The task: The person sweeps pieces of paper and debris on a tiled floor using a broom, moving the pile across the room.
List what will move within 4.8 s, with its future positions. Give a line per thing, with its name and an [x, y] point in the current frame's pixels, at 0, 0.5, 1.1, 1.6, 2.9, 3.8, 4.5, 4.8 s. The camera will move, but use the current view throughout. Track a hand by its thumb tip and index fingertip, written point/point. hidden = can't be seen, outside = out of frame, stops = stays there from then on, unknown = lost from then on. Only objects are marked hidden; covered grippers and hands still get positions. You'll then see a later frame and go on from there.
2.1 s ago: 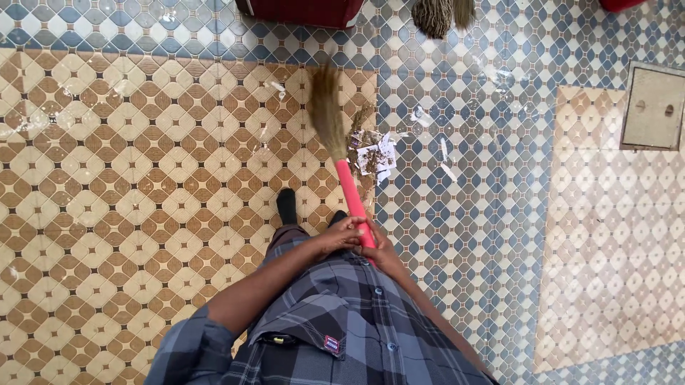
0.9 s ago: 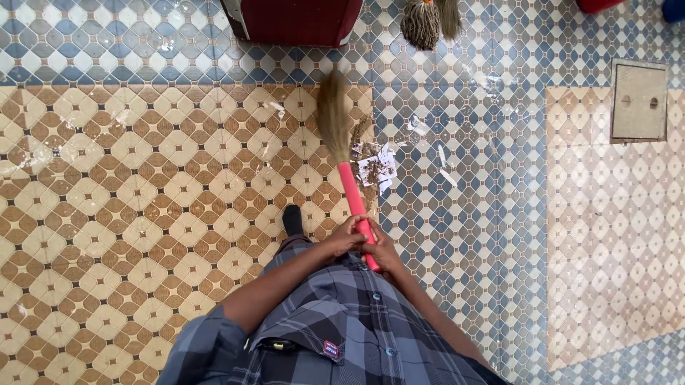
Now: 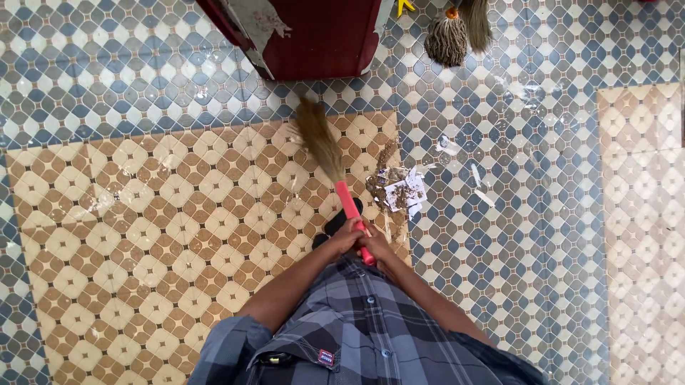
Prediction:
grass broom with pink handle: [339, 181] [334, 147] [397, 138] [391, 74] [379, 132] [453, 204] [421, 168] [421, 153]
left hand: [364, 231]/[362, 218] [362, 198]/[360, 188] [400, 192]/[404, 191] [383, 137]/[386, 131] [378, 196]/[382, 196] [428, 257]/[432, 253] [410, 225]/[408, 221] [402, 206]/[403, 210]
right hand: [358, 244]/[364, 220] [361, 207]/[364, 185] [386, 197]/[397, 182] [382, 134]/[391, 122] [375, 206]/[384, 188] [421, 267]/[437, 255] [408, 241]/[419, 220] [397, 200]/[409, 189]

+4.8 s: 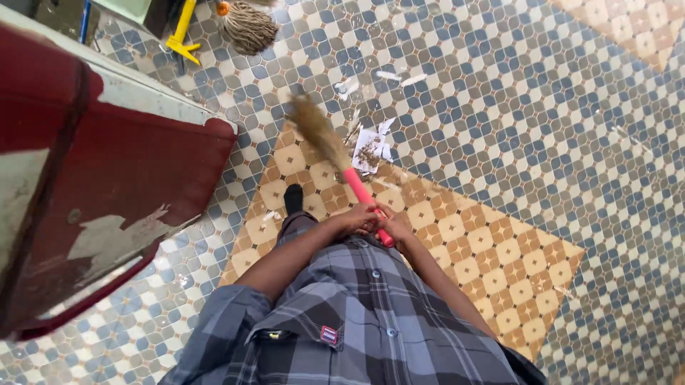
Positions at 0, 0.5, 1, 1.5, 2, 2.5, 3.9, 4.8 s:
grass broom with pink handle: [347, 170] [379, 179] [371, 272] [350, 252] [379, 204] [330, 237] [379, 167] [343, 188]
left hand: [383, 217]/[386, 212] [368, 262]/[376, 242] [338, 334]/[348, 319] [322, 306]/[338, 296] [343, 265]/[354, 250] [306, 289]/[314, 278] [335, 218]/[347, 208] [310, 276]/[322, 262]
right hand: [375, 225]/[372, 203] [351, 275]/[362, 257] [324, 340]/[330, 329] [315, 306]/[320, 295] [330, 270]/[345, 256] [291, 293]/[300, 281] [318, 219]/[342, 209] [299, 289]/[331, 260]

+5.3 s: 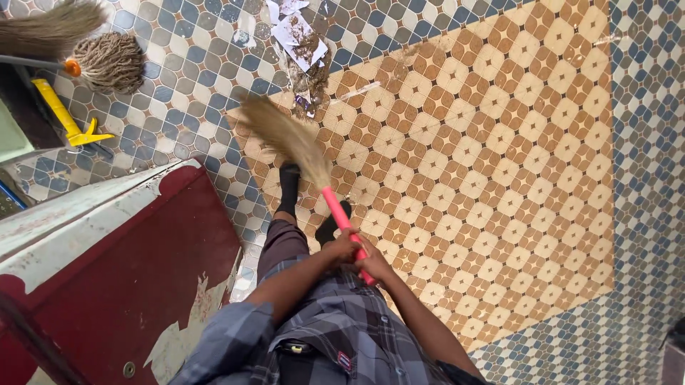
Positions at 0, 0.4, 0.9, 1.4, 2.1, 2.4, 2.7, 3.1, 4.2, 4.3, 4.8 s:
grass broom with pink handle: [323, 185] [370, 153] [383, 146] [326, 157] [351, 135] [334, 133] [262, 156] [309, 125] [355, 36] [381, 20] [409, 8]
pile of paper scraps and debris: [302, 49] [303, 39] [334, 25] [334, 25] [333, 12] outside outside outside outside outside outside
left hand: [363, 246]/[359, 228] [394, 216]/[393, 201] [396, 233]/[399, 215] [364, 258]/[366, 242] [370, 207]/[372, 192] [354, 231]/[359, 213] [315, 217]/[313, 204] [337, 192]/[334, 177] [372, 113]/[371, 100] [383, 108]/[383, 98] [397, 114]/[401, 93]
right hand: [358, 265]/[357, 233] [385, 238]/[395, 206] [385, 247]/[402, 214] [361, 277]/[366, 234] [361, 223]/[373, 195] [344, 246]/[358, 207] [309, 234]/[308, 202] [323, 208]/[330, 175] [368, 120]/[373, 93] [382, 116]/[393, 88] [376, 120]/[402, 99]

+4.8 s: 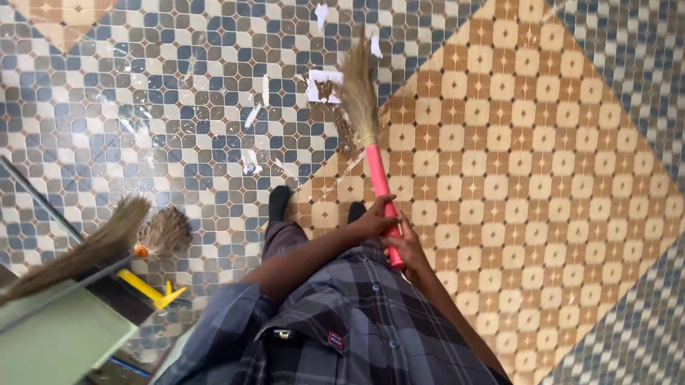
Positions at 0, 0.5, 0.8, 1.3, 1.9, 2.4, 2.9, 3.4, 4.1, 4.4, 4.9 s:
grass broom with pink handle: [371, 147] [349, 151] [364, 163] [341, 244] [307, 132] [332, 119] [338, 157] [387, 105] [415, 140] [430, 112] [458, 121]
pile of paper scraps and debris: [327, 91] [327, 91] [327, 91] [327, 91] [330, 58] [323, 76] stops
left hand: [399, 219]/[394, 197] [345, 231]/[351, 213] [347, 244]/[354, 228] [326, 303]/[331, 293] [290, 186]/[296, 178] [298, 186]/[310, 178] [305, 209]/[323, 204] [368, 174]/[378, 163] [406, 197]/[411, 191] [427, 185]/[425, 172] [454, 171]/[453, 166]
right hand: [386, 243]/[398, 211] [327, 241]/[351, 214] [323, 263]/[351, 239] [302, 284]/[328, 268] [263, 187]/[288, 176] [273, 189]/[306, 178] [294, 194]/[315, 190] [352, 174]/[372, 162] [385, 192]/[393, 183] [401, 194]/[415, 179] [434, 167]/[438, 158]

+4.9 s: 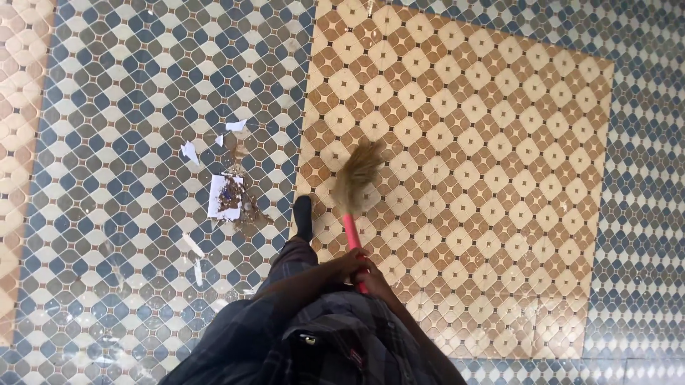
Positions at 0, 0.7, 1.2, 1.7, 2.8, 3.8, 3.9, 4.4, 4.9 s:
grass broom with pink handle: [348, 215] [332, 147] [338, 117] [396, 76] [431, 46] outside outside outside outside
left hand: [374, 266]/[372, 251] [370, 207]/[368, 194] [376, 154]/[373, 149] [427, 130]/[425, 125] [454, 89]/[446, 85] [427, 18]/[425, 18] [425, 15]/[423, 16] outside outside
right hand: [355, 277]/[355, 257] [357, 222]/[360, 195] [371, 172]/[364, 155] [414, 144]/[414, 124] [440, 94]/[437, 83] [408, 27]/[405, 17] [406, 25]/[402, 17] outside outside

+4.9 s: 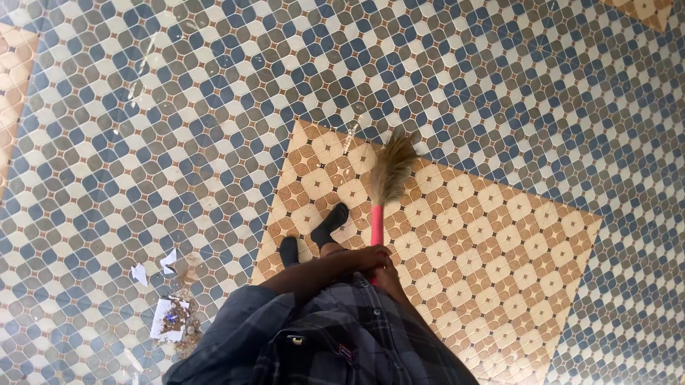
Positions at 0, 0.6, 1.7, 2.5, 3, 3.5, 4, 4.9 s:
grass broom with pink handle: [378, 205] [328, 146] [328, 76] [370, 56] outside [428, 13] outside outside
left hand: [390, 263]/[393, 255] [366, 206]/[364, 194] [369, 136]/[365, 127] [398, 112]/[402, 105] [432, 75]/[434, 60] [450, 58]/[447, 60] [466, 27]/[460, 23] outside
right hand: [365, 263]/[372, 244] [362, 222]/[362, 197] [364, 143]/[364, 122] [380, 114]/[381, 95] [422, 80]/[423, 65] [436, 64]/[436, 54] [451, 39]/[450, 28] outside

